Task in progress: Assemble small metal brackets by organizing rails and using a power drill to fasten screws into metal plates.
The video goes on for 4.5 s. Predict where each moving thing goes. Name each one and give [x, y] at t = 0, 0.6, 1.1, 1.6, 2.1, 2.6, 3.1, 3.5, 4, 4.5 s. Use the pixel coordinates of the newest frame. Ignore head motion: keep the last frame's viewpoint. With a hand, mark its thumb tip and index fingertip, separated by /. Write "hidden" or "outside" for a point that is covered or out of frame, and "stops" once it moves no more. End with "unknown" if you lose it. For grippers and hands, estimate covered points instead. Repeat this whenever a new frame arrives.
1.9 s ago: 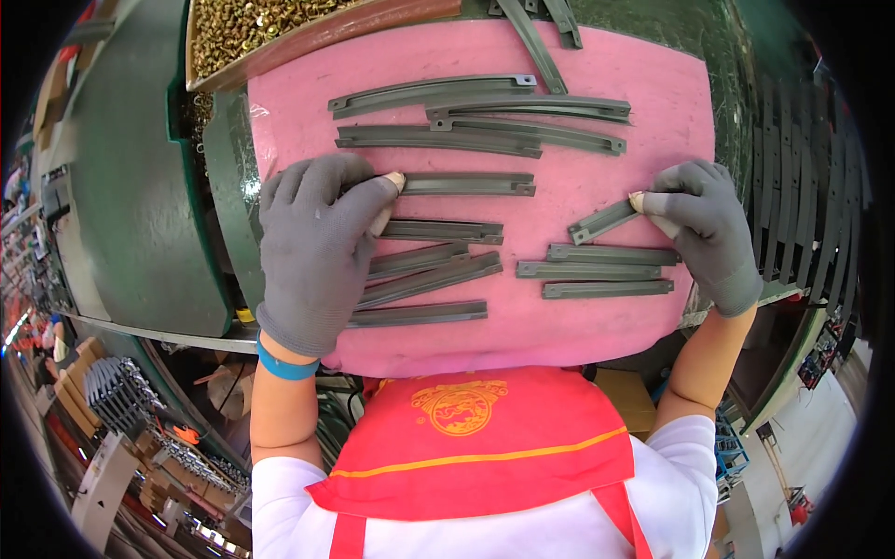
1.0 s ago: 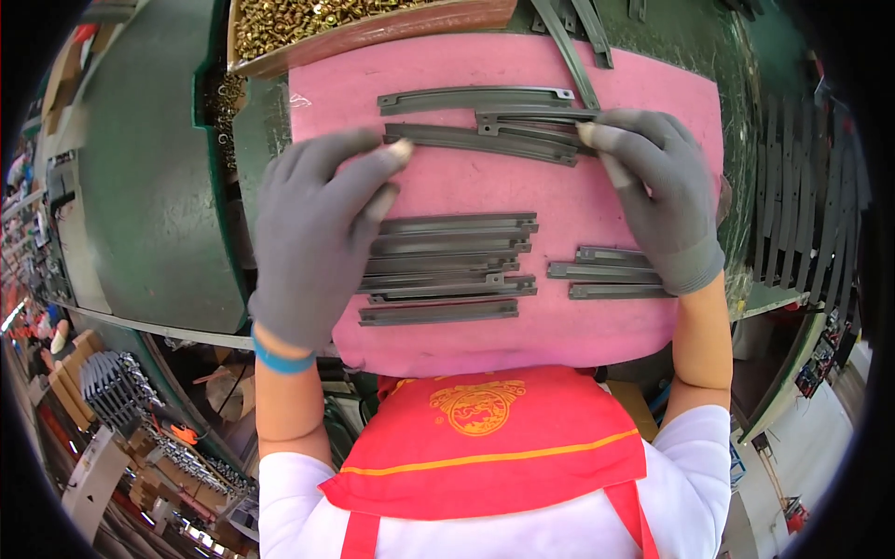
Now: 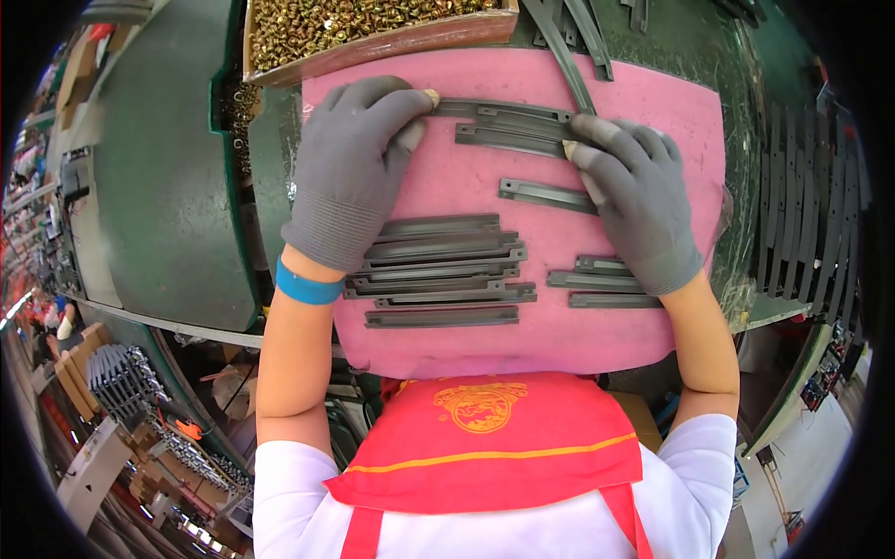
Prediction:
curved gray metal rail: [436, 224] [436, 224] [436, 224] [436, 224] [429, 223] [418, 196] [404, 164] [404, 164] [397, 163] [406, 139]
curved gray metal rail: [534, 117] [613, 213] [640, 230] hidden hidden hidden hidden hidden hidden hidden
curved gray metal rail: [468, 108] [599, 190] [601, 214] stops
curved gray metal rail: [520, 137] [602, 230] [632, 244] hidden hidden hidden hidden hidden hidden hidden
curved gray metal rail: [562, 56] [562, 56] [561, 63] [552, 173] [623, 136] stops
curved gray metal rail: [454, 295] [454, 295] [454, 295] [454, 295] [434, 283] hidden hidden hidden hidden hidden
curved gray metal rail: [441, 317] [441, 317] [441, 317] [441, 317] [428, 293] [409, 239] [440, 260] [443, 279] [442, 293] [446, 300]
left hand: [406, 125]/[419, 99] [519, 211]/[547, 194] [413, 302]/[375, 206] [438, 320]/[389, 233] [412, 306]/[405, 246] [489, 295]/[460, 232] [427, 284]/[401, 221] [437, 325]/[408, 260] [423, 326]/[422, 294] [408, 256]/[424, 227]
right hand: [590, 175]/[575, 148] [681, 246]/[666, 236] [575, 113]/[558, 97] [585, 173]/[550, 142] [496, 300]/[480, 286] [380, 167]/[353, 165] [545, 238]/[507, 220] [526, 198]/[483, 184] [523, 204]/[485, 196] [685, 171]/[674, 146]

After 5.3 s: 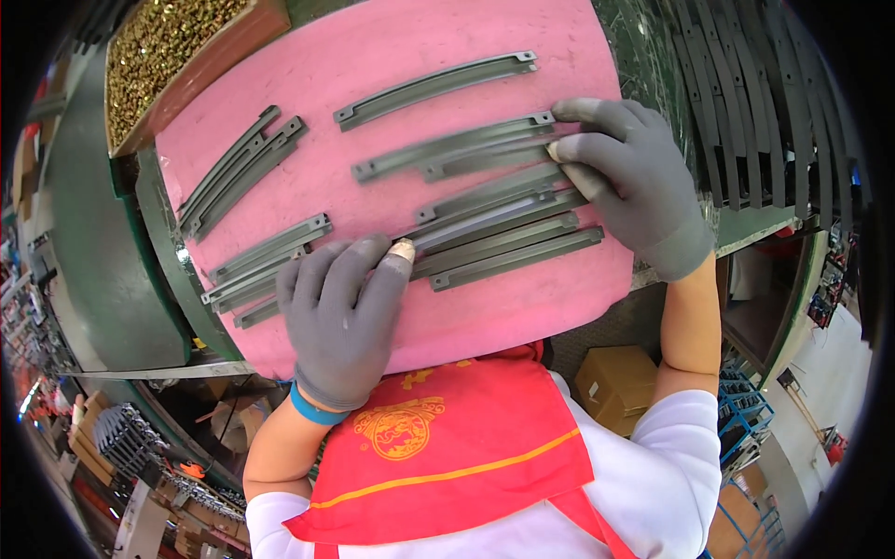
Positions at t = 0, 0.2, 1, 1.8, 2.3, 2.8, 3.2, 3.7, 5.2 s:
curved gray metal rail: [224, 159] [224, 159] [224, 159] [177, 150] [197, 130] stops
curved gray metal rail: [454, 143] [453, 67] [476, 69] stops
curved gray metal rail: [489, 219] [511, 204] [489, 224] hidden hidden hidden hidden hidden hidden
gray metal plate with two brass terminals: hidden hidden hidden hidden [818, 85] [818, 85] hidden hidden [463, 236]
left hand: [389, 276]/[403, 239] [407, 250]/[425, 208] [336, 319]/[258, 262] [295, 315]/[219, 276] [344, 286]/[266, 228] [338, 284]/[262, 229] [337, 283]/[263, 228] [378, 376]/[334, 284] outside
right hand: [576, 162]/[565, 146] [546, 86]/[532, 68] [568, 174]/[547, 135] [250, 160]/[228, 155] unknown

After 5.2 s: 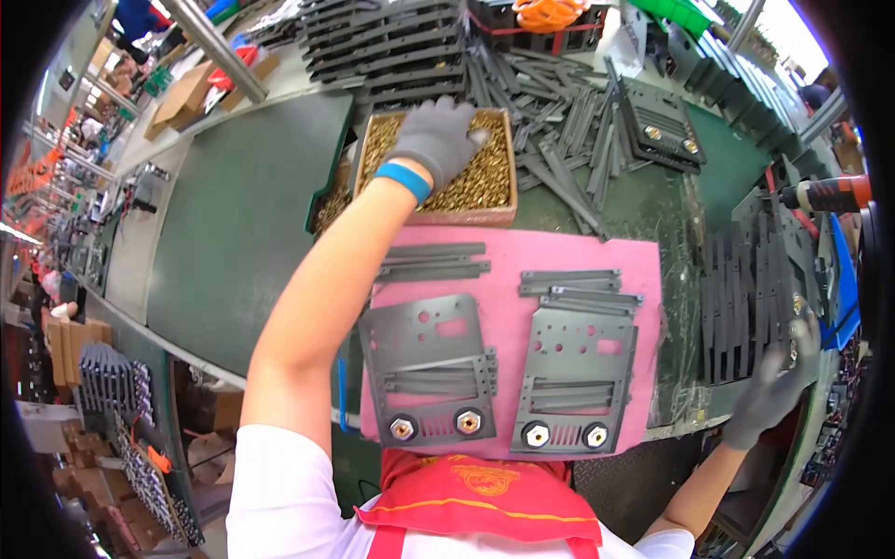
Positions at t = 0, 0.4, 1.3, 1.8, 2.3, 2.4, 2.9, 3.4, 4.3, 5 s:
handful of brass screws: hidden [454, 145] [421, 122] [464, 348] [526, 399] [526, 399] [546, 414] hidden hidden hidden
orange and black power drill: [836, 194] [836, 194] [827, 350] [756, 400] [718, 315] [711, 313] [716, 436] [717, 443] [744, 372] [738, 354]
left hand: [478, 138]/[460, 120] [479, 133]/[453, 130] [416, 92]/[426, 95] [470, 312]/[495, 304] [528, 363]/[556, 385] [532, 360]/[559, 382] [565, 365]/[588, 401] [571, 373]/[591, 395] [552, 472]/[560, 462] [563, 455]/[569, 446]
right hand: [771, 353]/[788, 328] [853, 263]/[863, 251] unknown

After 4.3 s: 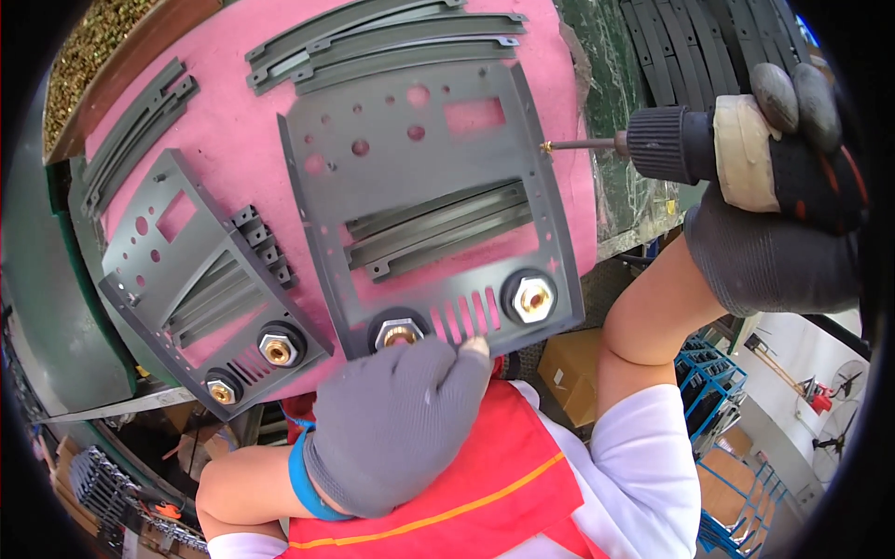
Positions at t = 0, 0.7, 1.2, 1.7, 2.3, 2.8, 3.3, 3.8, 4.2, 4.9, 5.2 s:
gray metal plate with two brass terminals: [427, 203] [430, 178] [427, 174] [428, 179] [415, 165] [415, 165] [415, 165] [436, 174] [442, 178] [450, 189] [448, 189]
orange and black power drill: [776, 161] [741, 122] [719, 94] [720, 115] [822, 321] [820, 299] [764, 195] [745, 170] [737, 148] [723, 180] [719, 195]
left hand: [465, 369]/[469, 357] [473, 335]/[475, 323] [476, 337]/[478, 323] [488, 333]/[482, 316] [468, 167]/[502, 182] [447, 122]/[501, 209] [482, 341]/[479, 289] [467, 337]/[494, 300] [469, 339]/[495, 303] [475, 352]/[493, 316] [476, 350]/[491, 315]

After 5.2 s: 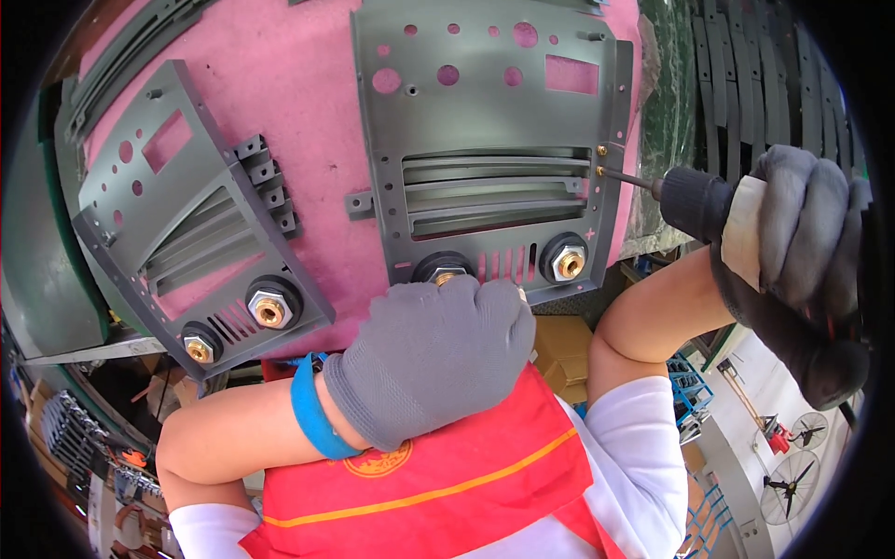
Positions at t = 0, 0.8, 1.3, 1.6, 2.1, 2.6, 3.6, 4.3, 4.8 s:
handful of brass screws: hidden [488, 261] [470, 294] [460, 250] [458, 295] [461, 285] hidden hidden hidden
orange and black power drill: [769, 238] [810, 336] [822, 411] [810, 396] [819, 421] [825, 433] [794, 415] [783, 409] [784, 318]
left hand: [487, 332]/[509, 297] [543, 156]/[559, 194] [543, 188]/[581, 202] [550, 213]/[559, 191] [523, 181]/[553, 226] [489, 122]/[555, 211] [536, 186]/[589, 219] [535, 167]/[576, 248] [474, 323]/[492, 292]

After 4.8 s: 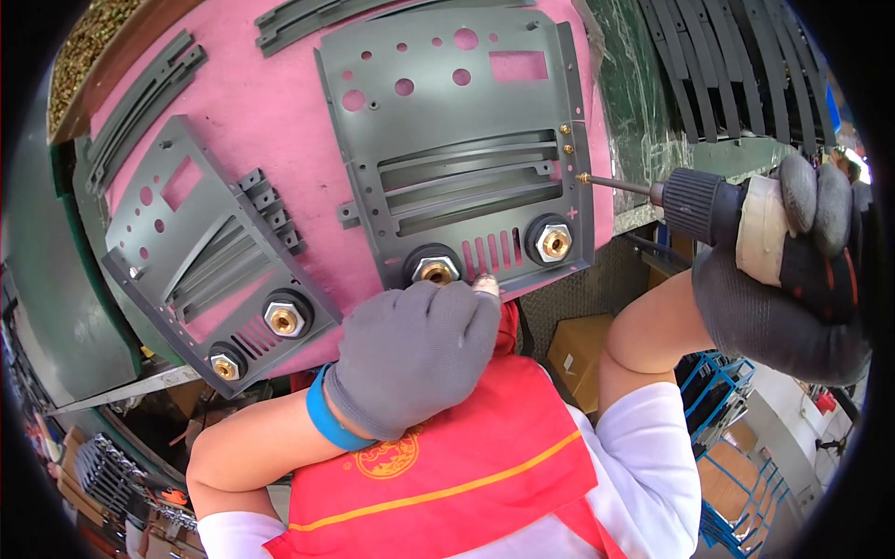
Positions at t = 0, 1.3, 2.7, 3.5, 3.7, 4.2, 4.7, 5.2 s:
gray metal plate with two brass terminals: [461, 151] [446, 168] [436, 150] [436, 150] [440, 156] [463, 157] [470, 159] [483, 169]
orange and black power drill: [783, 245] [732, 216] [818, 323] [812, 332] [783, 285] [751, 258] [744, 245] [737, 274]
left hand: [478, 318]/[486, 283] [441, 331]/[456, 298] [458, 137]/[503, 199] [465, 214]/[493, 213] [477, 338]/[481, 282] [485, 323]/[506, 301] [495, 319]/[503, 308] [495, 325]/[504, 311]
right hand: [826, 290]/[824, 277] [811, 243]/[799, 223] unknown

